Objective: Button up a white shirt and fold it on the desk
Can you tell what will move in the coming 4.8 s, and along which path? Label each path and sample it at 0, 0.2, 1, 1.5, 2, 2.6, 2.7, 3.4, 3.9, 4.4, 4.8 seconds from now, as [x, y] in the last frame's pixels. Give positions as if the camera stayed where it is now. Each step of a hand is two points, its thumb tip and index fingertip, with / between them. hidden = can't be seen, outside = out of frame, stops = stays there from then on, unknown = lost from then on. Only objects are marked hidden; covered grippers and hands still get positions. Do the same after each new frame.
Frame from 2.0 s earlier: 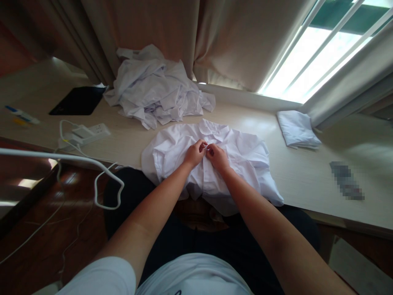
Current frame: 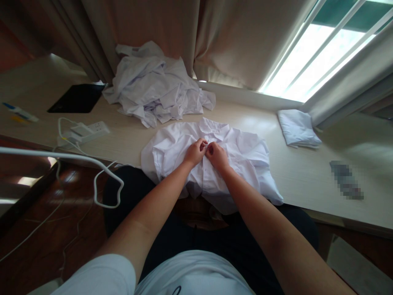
white button-up shirt: [210, 161] [210, 161] [210, 161] [210, 161] [210, 160] [209, 160] [209, 160] [211, 162] [213, 161] [215, 154] [215, 155]
left hand: [205, 149]/[208, 144] [205, 149]/[208, 144] [205, 148]/[208, 144] [206, 148]/[208, 144] [204, 146]/[207, 143] [200, 148]/[204, 141] [199, 147]/[203, 140] [200, 150]/[200, 140] [206, 143]/[211, 136] [207, 133]/[210, 126] [207, 132]/[210, 125]
right hand: [209, 151]/[209, 150] [209, 151]/[209, 150] [209, 150]/[208, 148] [209, 150]/[209, 149] [211, 150]/[210, 147] [211, 150]/[210, 141] [211, 150]/[211, 140] [214, 152]/[217, 141] [215, 146]/[217, 137] [218, 137]/[218, 128] [220, 138]/[220, 129]

